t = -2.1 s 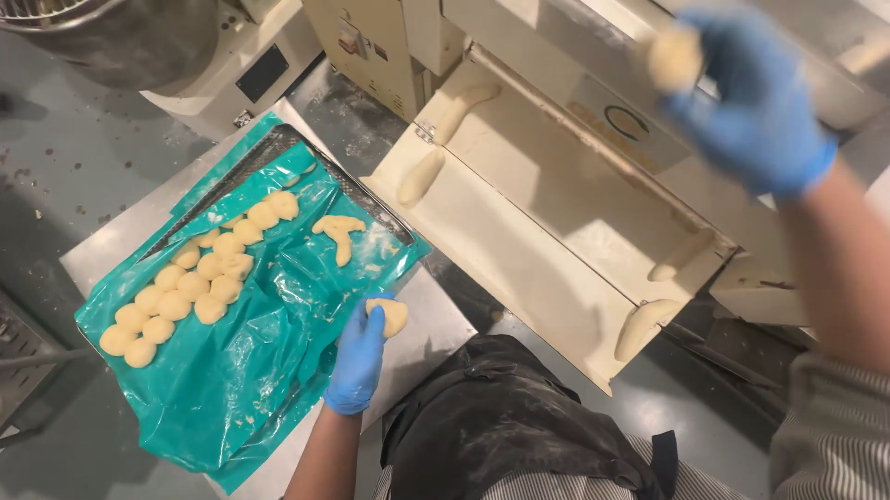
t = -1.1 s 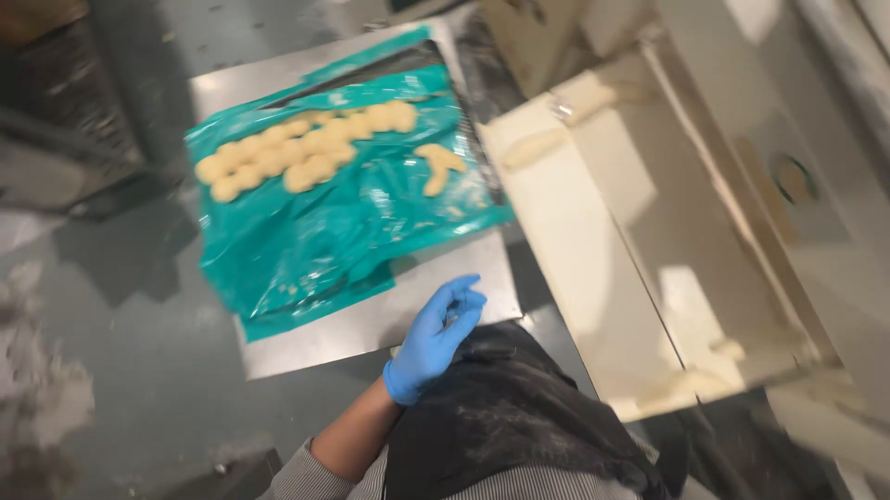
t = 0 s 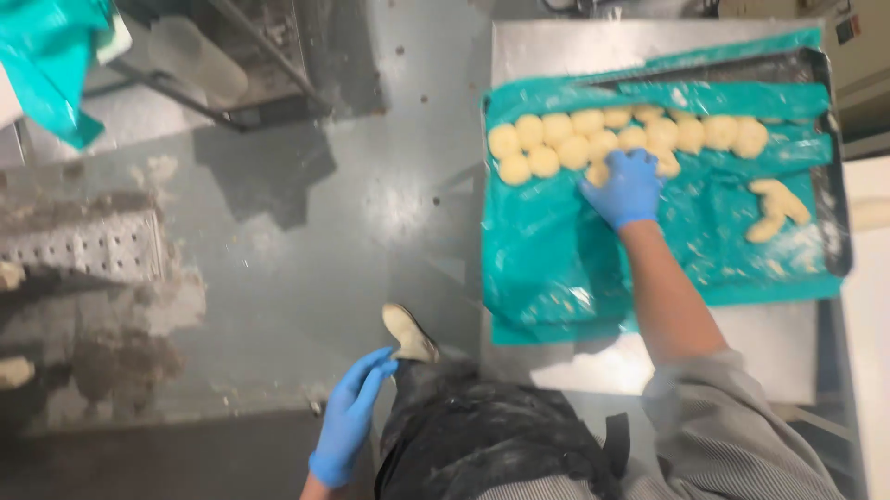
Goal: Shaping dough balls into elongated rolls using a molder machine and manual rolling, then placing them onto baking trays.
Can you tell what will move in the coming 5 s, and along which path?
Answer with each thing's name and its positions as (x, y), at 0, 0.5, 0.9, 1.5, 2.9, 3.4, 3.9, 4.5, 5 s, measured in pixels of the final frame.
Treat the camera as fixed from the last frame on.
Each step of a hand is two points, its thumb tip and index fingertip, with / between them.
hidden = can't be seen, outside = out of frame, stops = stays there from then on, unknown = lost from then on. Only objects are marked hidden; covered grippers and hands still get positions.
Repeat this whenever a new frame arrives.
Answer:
left hand: (381, 372)/(389, 353) (516, 326)/(523, 298) (557, 392)/(552, 357) (616, 383)/(605, 349) (560, 231)/(550, 216) (575, 263)/(564, 248) (614, 245)/(610, 240) (735, 306)/(724, 307) (773, 462)/(791, 450)
right hand: (585, 179)/(613, 160) (704, 243)/(742, 238) (790, 349)/(805, 346) (732, 289)/(744, 261) unknown

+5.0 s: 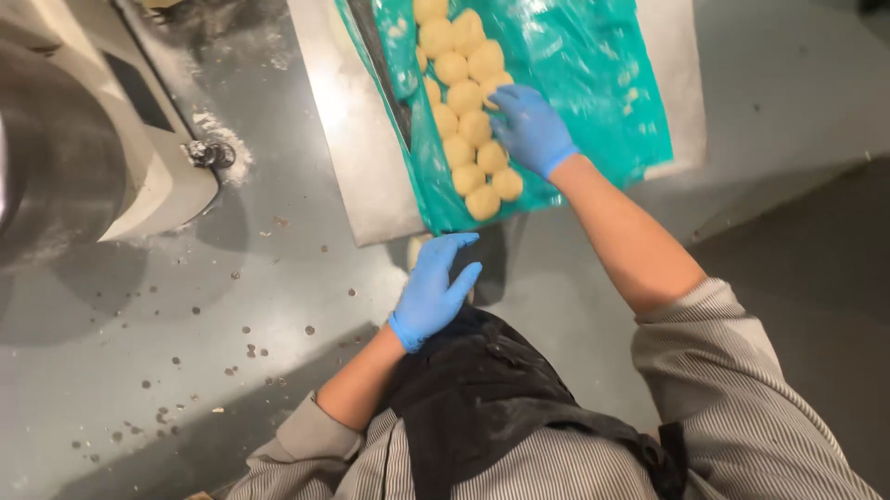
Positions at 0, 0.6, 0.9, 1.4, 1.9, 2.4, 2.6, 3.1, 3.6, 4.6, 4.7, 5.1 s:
clump of dough balls: (489, 76) (489, 76) (489, 76) (441, 167) (424, 138) (480, 105) (516, 178) (542, 185) (506, 199) (487, 245) (485, 240) (523, 219)
elongated dough rolls: hidden hidden hidden hidden hidden (621, 12) (621, 12) (621, 12) (621, 12) (338, 122) (324, 157) (335, 148)
left hand: (479, 270)/(474, 238) (515, 135)/(524, 106) (503, 137)/(507, 109) (437, 229)/(419, 207) (410, 257)/(388, 239) (412, 229)/(363, 224) (476, 193)/(483, 158) (553, 188)/(540, 165) (502, 206)/(491, 184) (501, 259)/(470, 240) (498, 256)/(462, 240) (532, 217)/(519, 202)
right hand: (494, 124)/(495, 102) (526, 158)/(539, 143) (514, 162)/(510, 131) (448, 224)/(433, 190) (425, 130)/(414, 141) (498, 93)/(449, 118) (544, 125)/(507, 141) outside outside (344, 104)/(349, 95) (361, 152)/(348, 127) (541, 122)/(521, 121)

